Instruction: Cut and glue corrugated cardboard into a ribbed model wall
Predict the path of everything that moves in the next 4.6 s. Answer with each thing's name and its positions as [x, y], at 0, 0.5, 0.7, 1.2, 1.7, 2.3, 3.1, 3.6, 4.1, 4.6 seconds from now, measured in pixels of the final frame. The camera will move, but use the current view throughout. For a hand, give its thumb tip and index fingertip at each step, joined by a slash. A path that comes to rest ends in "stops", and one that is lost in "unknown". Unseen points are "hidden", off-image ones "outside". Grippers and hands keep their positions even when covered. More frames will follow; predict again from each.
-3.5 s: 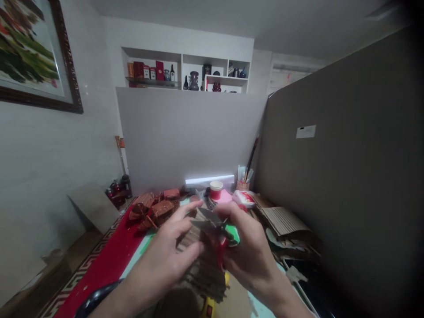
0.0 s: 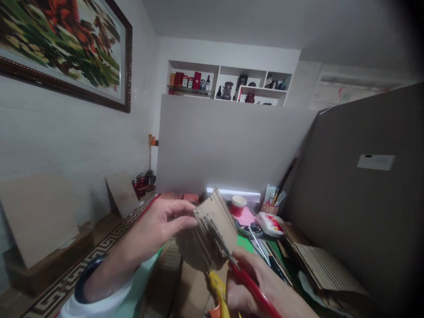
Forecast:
red-handled scissors: [236, 268] [227, 258] [229, 263] [249, 275] [255, 268] [262, 260] [269, 249] [273, 249] [266, 252] [291, 233]
corrugated cardboard piece: [207, 232] [200, 230] [203, 236] [201, 258] [194, 270] [206, 290] [225, 299] [229, 276] [231, 288] [227, 258]
left hand: [200, 220]/[204, 224] [198, 213]/[201, 222] [206, 223]/[207, 231] [203, 235]/[210, 237] [202, 238]/[204, 245] [217, 263]/[220, 274] [226, 261]/[236, 272] [223, 251]/[226, 262] [230, 260]/[231, 273] [215, 237]/[222, 227]
right hand: [223, 295]/[224, 282] [230, 266]/[224, 239] [216, 270]/[228, 256] [247, 281]/[237, 267] unknown

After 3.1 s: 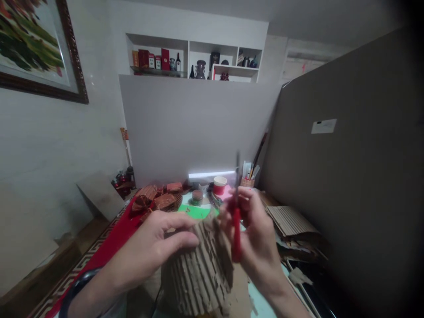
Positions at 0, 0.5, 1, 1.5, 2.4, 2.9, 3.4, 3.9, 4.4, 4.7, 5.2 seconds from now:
red-handled scissors: [237, 216] [238, 215] [234, 219] [256, 199] [217, 226] [217, 225] [214, 226] [230, 242] [236, 221] [232, 223] [241, 215]
corrugated cardboard piece: [199, 268] [201, 247] [204, 257] [198, 233] [176, 197] [185, 204] [186, 214] [183, 240] [205, 241] [208, 251] [213, 264]
left hand: [199, 236]/[208, 243] [195, 227]/[198, 236] [203, 234]/[205, 245] [186, 217]/[193, 207] [162, 195]/[165, 185] [169, 201]/[175, 183] [179, 210]/[191, 194] [184, 218]/[198, 205] [199, 227]/[212, 216] [210, 234]/[225, 221] [207, 240]/[222, 232]
right hand: [222, 214]/[226, 197] [213, 217]/[220, 200] [220, 216]/[221, 201] [239, 200]/[243, 189] [223, 234]/[214, 216] [223, 235]/[216, 222] [217, 236]/[218, 220] [208, 235]/[219, 231] [216, 222]/[224, 198] [214, 219]/[222, 199] [213, 226]/[226, 201]

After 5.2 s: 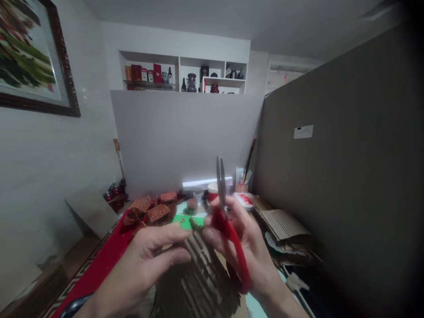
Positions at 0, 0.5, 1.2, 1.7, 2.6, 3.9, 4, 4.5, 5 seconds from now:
red-handled scissors: [227, 223] [243, 207] [213, 234] [234, 240] [231, 219] [236, 216] [236, 222] [213, 243] [217, 241]
corrugated cardboard piece: [200, 276] [199, 265] [158, 214] [172, 234] [194, 259] [191, 257] [191, 257] [189, 250] [189, 253]
left hand: [195, 251]/[210, 241] [186, 240]/[193, 226] [139, 209]/[144, 196] [161, 217]/[167, 218] [185, 240]/[191, 229] [182, 236]/[187, 234] [180, 233]/[183, 239] [189, 237]/[191, 246] [189, 241]/[193, 249]
right hand: [199, 235]/[213, 210] [224, 206]/[233, 193] [223, 239]/[208, 224] [217, 241]/[210, 220] [207, 235]/[213, 217] [209, 225]/[219, 207] [207, 230]/[216, 211] [204, 245]/[199, 227] [198, 246]/[202, 227]

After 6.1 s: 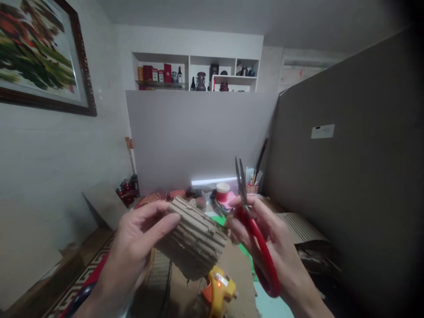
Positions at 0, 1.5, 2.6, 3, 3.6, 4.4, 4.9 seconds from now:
red-handled scissors: [248, 219] [255, 216] [251, 208] [245, 217] [230, 224] [213, 240] [209, 245]
corrugated cardboard piece: [195, 238] [195, 230] [198, 235] [190, 233] [180, 227] [187, 236] [189, 236]
left hand: [182, 214]/[182, 213] [191, 221]/[198, 210] [195, 223]/[201, 209] [180, 203]/[192, 204] [174, 198]/[185, 209] [190, 215]/[184, 240] [193, 210]/[192, 234]
right hand: [226, 221]/[232, 212] [228, 219]/[237, 204] [224, 214]/[236, 204] [221, 216]/[226, 209] [235, 230]/[220, 213] [204, 242]/[201, 226] [217, 244]/[202, 232]

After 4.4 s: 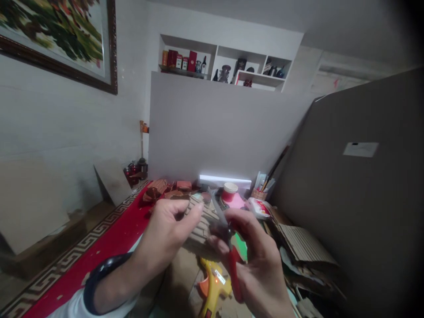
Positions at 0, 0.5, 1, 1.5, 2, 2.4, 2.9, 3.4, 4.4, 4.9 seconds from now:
red-handled scissors: [229, 238] [222, 243] [250, 235] [266, 238] [262, 239] [274, 223] [288, 217] [270, 229] [282, 248] [266, 252]
corrugated cardboard piece: [202, 228] [202, 228] [207, 241] [208, 243] [213, 244] [225, 236] [218, 216] [220, 209] [218, 231] [219, 242]
left hand: [207, 208]/[198, 231] [209, 204]/[205, 227] [217, 220]/[214, 198] [209, 220]/[208, 214] [210, 228]/[210, 222] [211, 228]/[216, 207] [200, 215]/[205, 191] [206, 211]/[201, 179] [203, 224]/[212, 204] [203, 234]/[225, 219]
right hand: [217, 237]/[219, 222] [229, 242]/[218, 228] [231, 224]/[236, 216] [237, 233]/[242, 221] [235, 228]/[242, 218] [240, 224]/[248, 210] [264, 206]/[273, 199] [237, 229]/[249, 207] [251, 226]/[265, 211] [244, 230]/[250, 221]

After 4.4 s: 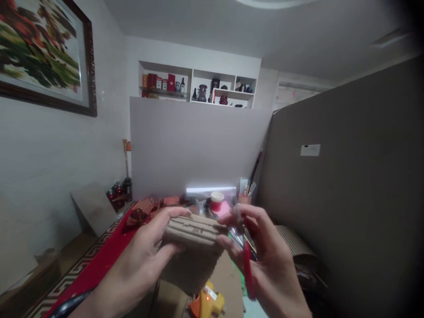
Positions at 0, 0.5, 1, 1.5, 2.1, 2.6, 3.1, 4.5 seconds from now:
red-handled scissors: [245, 247] [234, 254] [218, 246] [249, 224] [232, 238] [256, 213] [245, 224] [216, 244]
corrugated cardboard piece: [194, 243] [196, 253] [194, 258] [203, 257] [203, 260] [198, 237] [190, 239] [182, 231]
left hand: [182, 238]/[190, 217] [183, 249]/[202, 230] [187, 254]/[210, 232] [186, 253]/[207, 218] [188, 258]/[212, 216] [174, 247]/[193, 219] [181, 237]/[187, 220] [174, 230]/[170, 187]
right hand: [221, 232]/[230, 216] [216, 237]/[219, 228] [208, 250]/[206, 233] [219, 226]/[229, 215] [205, 237]/[214, 221] [241, 211]/[248, 203] [217, 230]/[224, 214] [226, 256]/[216, 256]

